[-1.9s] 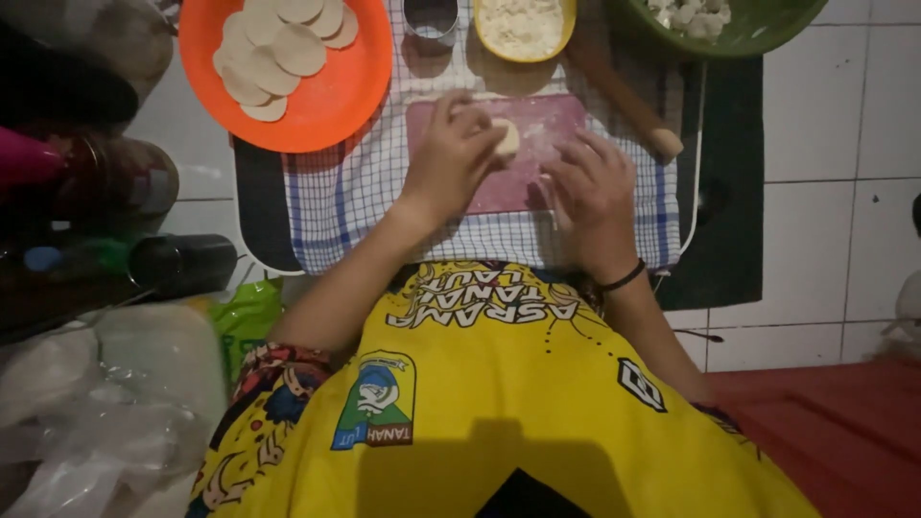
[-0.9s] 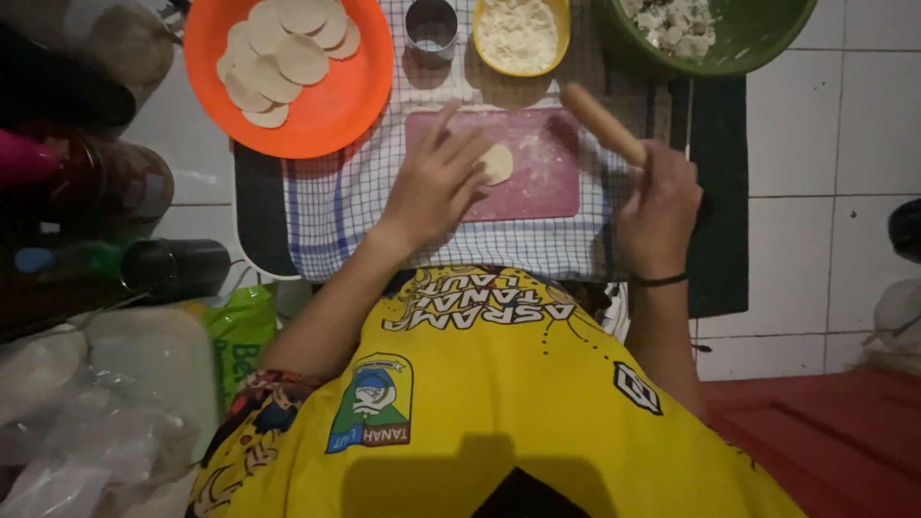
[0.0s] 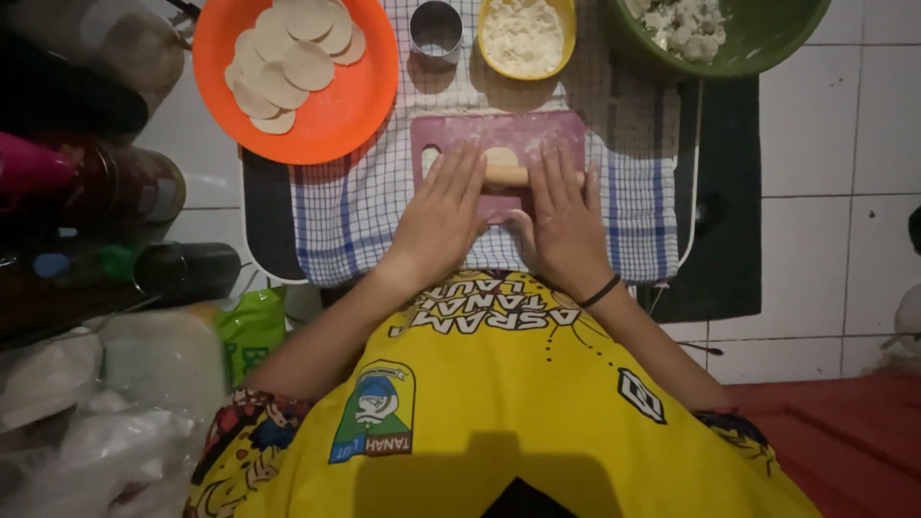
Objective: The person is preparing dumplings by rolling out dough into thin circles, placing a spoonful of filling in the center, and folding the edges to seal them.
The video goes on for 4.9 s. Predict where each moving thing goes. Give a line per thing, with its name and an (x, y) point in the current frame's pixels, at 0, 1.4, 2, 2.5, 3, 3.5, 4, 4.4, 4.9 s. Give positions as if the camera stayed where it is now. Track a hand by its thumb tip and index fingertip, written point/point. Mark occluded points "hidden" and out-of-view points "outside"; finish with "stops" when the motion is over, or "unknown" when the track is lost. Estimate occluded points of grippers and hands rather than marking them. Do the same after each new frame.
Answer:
wooden rolling pin: (507, 176) (512, 170) (506, 157) (511, 143) (510, 180) (505, 156) (508, 177) (507, 140) (509, 150)
left hand: (499, 212)/(487, 155) (516, 214)/(492, 143) (508, 185)/(486, 112) (513, 145)/(492, 79) (496, 221)/(488, 157) (504, 192)/(485, 122) (494, 239)/(480, 171) (508, 155)/(484, 87) (507, 179)/(488, 107)
right hand: (511, 211)/(533, 156) (508, 208)/(539, 147) (506, 182)/(539, 118) (512, 148)/(547, 89) (504, 220)/(535, 158) (504, 188)/(532, 133) (506, 245)/(539, 176) (505, 158)/(541, 93) (500, 180)/(532, 107)

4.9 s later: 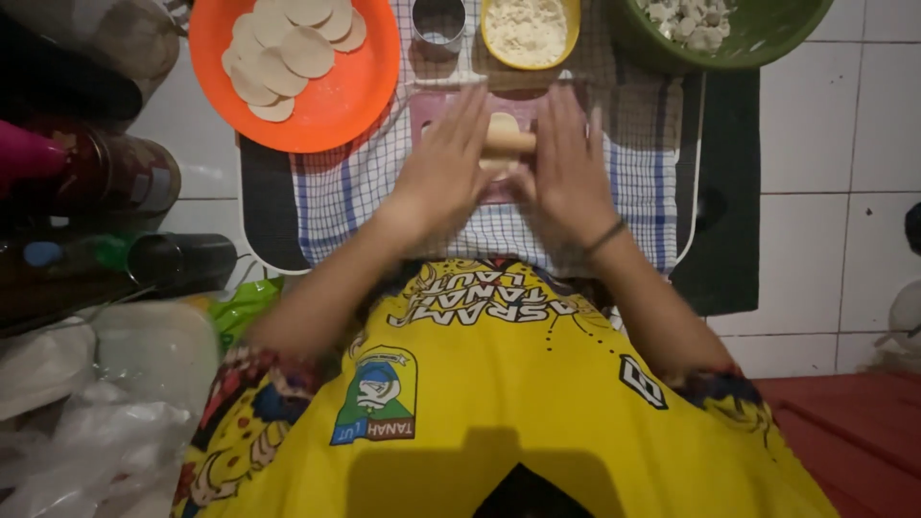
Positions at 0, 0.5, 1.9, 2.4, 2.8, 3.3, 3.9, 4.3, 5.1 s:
small piece of dough: (501, 135) (501, 135) (505, 168) (502, 169) (490, 148) (499, 135) (494, 137) (471, 110) (454, 96)
wooden rolling pin: (511, 142) (521, 166) (606, 96) (612, 93) (602, 99) (616, 105) hidden hidden (570, 115)
left hand: (509, 172)/(490, 100) (509, 209)/(493, 147) (511, 153)/(506, 130) (506, 168)/(506, 154) (481, 129)/(476, 129) (482, 123)/(482, 116) (480, 132)/(480, 128) (447, 114)/(445, 101) (426, 103)/(430, 93)
right hand: (501, 174)/(535, 99) (516, 197)/(540, 146) (570, 144)/(565, 126) (587, 138)/(577, 126) (580, 142)/(570, 133) (594, 142)/(619, 117) (563, 48)/(554, 28) (543, 28)/(544, 30) (515, 140)/(516, 131)

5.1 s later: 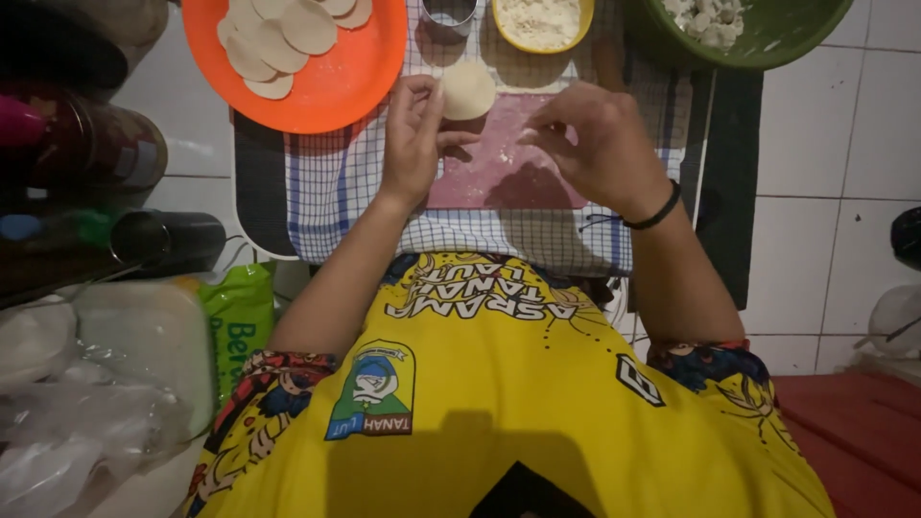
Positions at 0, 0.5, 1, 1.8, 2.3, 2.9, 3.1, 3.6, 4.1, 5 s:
small piece of dough: (466, 89) (464, 95) (455, 85) (466, 91) (504, 140) (512, 151) stops
wooden rolling pin: (610, 79) (610, 79) (610, 79) (610, 79) (628, 117) (672, 122) (635, 125) (520, 156) (504, 169) (515, 149)
left hand: (438, 96)/(442, 86) (438, 98)/(442, 89) (432, 91)/(439, 79) (440, 92)/(449, 82) (491, 130)/(483, 127) (494, 138)/(489, 134) (490, 137)/(473, 139) (476, 151)/(468, 123) (500, 175)/(495, 116) (508, 149)/(485, 82)
right hand: (528, 137)/(531, 128) (549, 16)/outside (490, 205)/(501, 156) (466, 239)/(460, 167) (604, 164)/(619, 133) (667, 150)/(669, 133) (639, 160)/(634, 126) (529, 179)/(535, 139) (510, 182)/(515, 148) (502, 169)/(539, 98)

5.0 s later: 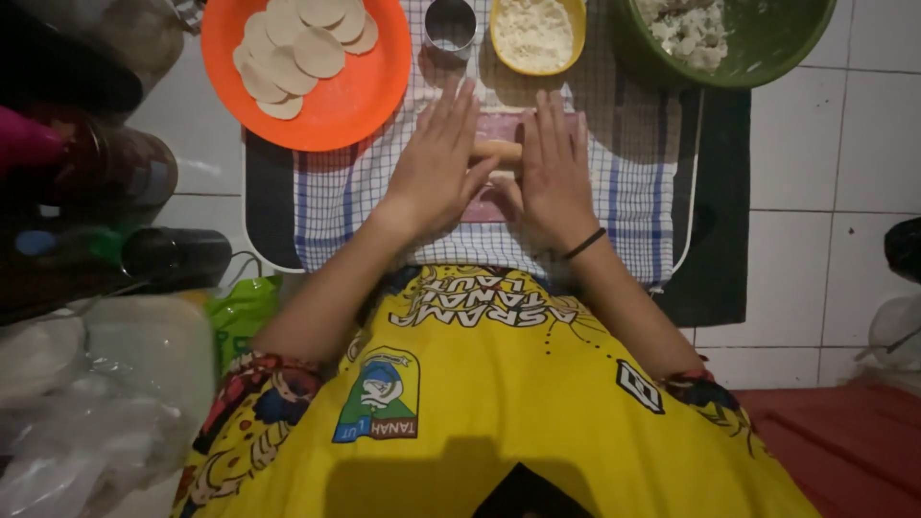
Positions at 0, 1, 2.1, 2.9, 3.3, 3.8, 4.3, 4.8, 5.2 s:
small piece of dough: (498, 168) (498, 168) (498, 168) (498, 168) (498, 172) (491, 148) stops
wooden rolling pin: (498, 152) (497, 165) (497, 175) (487, 136) (497, 174) (491, 148) (497, 170) (494, 181) (493, 178)
left hand: (497, 157)/(474, 95) (497, 189)/(477, 131) (488, 211)/(473, 153) (481, 124)/(462, 81) (494, 212)/(477, 155) (493, 172)/(472, 104) (471, 182)/(472, 155) (474, 173)/(461, 119) (482, 183)/(470, 130)
right hand: (493, 178)/(526, 110) (493, 205)/(524, 144) (492, 234)/(524, 168) (490, 128)/(524, 105) (495, 223)/(526, 162) (492, 183)/(514, 112) (536, 185)/(534, 159) (501, 196)/(534, 140) (502, 202)/(523, 142)

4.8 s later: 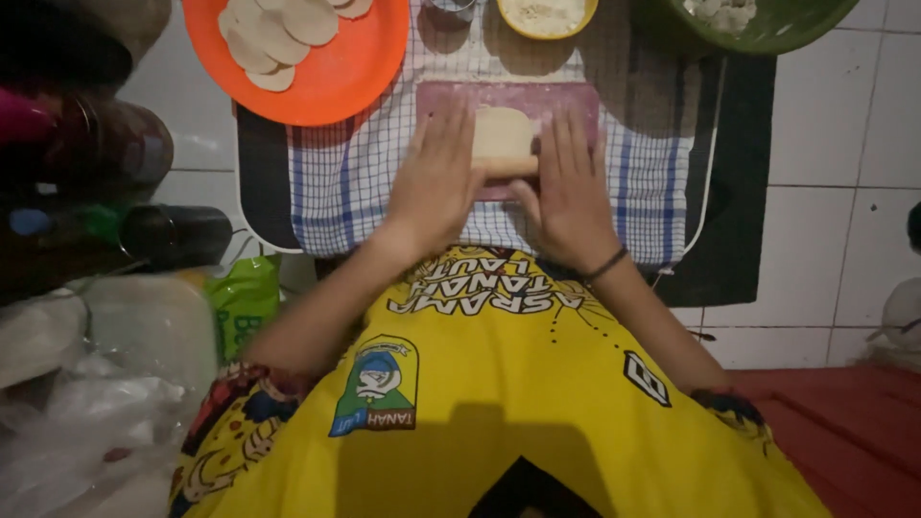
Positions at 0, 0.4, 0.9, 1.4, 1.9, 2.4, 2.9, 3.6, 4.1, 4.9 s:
wooden rolling pin: (502, 167) (501, 164) (502, 179) (502, 147) (506, 148) (507, 147) (503, 148) (501, 160) (498, 183) (494, 144)
left hand: (482, 159)/(468, 102) (490, 169)/(478, 113) (475, 192)/(465, 172) (489, 134)/(468, 83) (515, 163)/(514, 150) (516, 166)/(530, 148) (494, 135)/(468, 78) (487, 155)/(467, 97) (467, 197)/(460, 171) (460, 152)/(452, 133)
right hand: (510, 182)/(545, 123) (510, 189)/(533, 126) (538, 187)/(540, 164) (504, 156)/(533, 95) (499, 170)/(537, 106) (498, 166)/(543, 94) (495, 174)/(537, 105) (501, 194)/(532, 119) (538, 193)/(534, 172) (538, 157)/(540, 134)

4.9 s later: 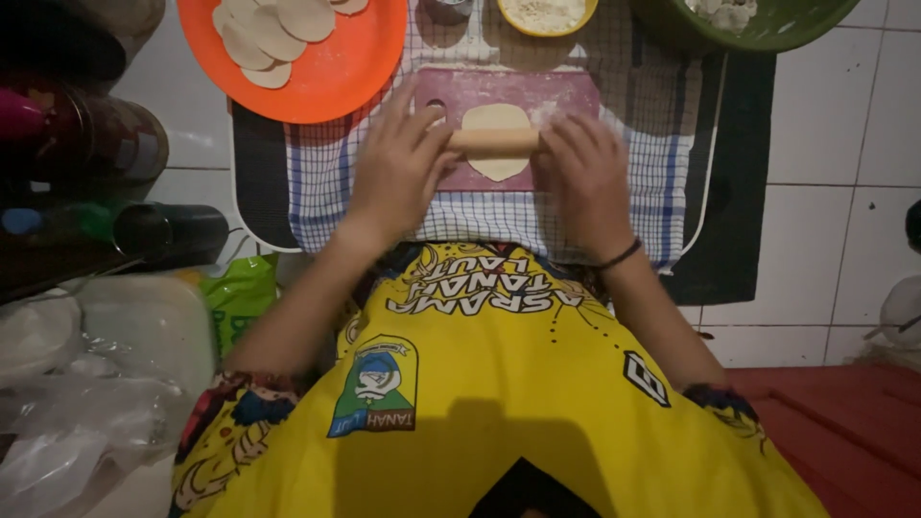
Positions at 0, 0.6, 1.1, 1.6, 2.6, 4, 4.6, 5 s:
wooden rolling pin: (495, 141) (493, 122) (494, 106) (499, 113) (496, 149) (495, 128) (506, 159) (601, 132)
left hand: (460, 148)/(452, 129) (474, 135)/(447, 76) (487, 111)/(456, 49) (492, 127)/(464, 61) (479, 196)/(457, 134) (488, 148)/(461, 86) (493, 192)/(480, 142) (477, 104)/(473, 82)
right hand: (539, 155)/(541, 132) (498, 151)/(533, 85) (498, 133)/(535, 64) (497, 153)/(534, 78) (499, 216)/(534, 144) (498, 171)/(531, 104) (522, 186)/(534, 141) (627, 171)/(633, 146)

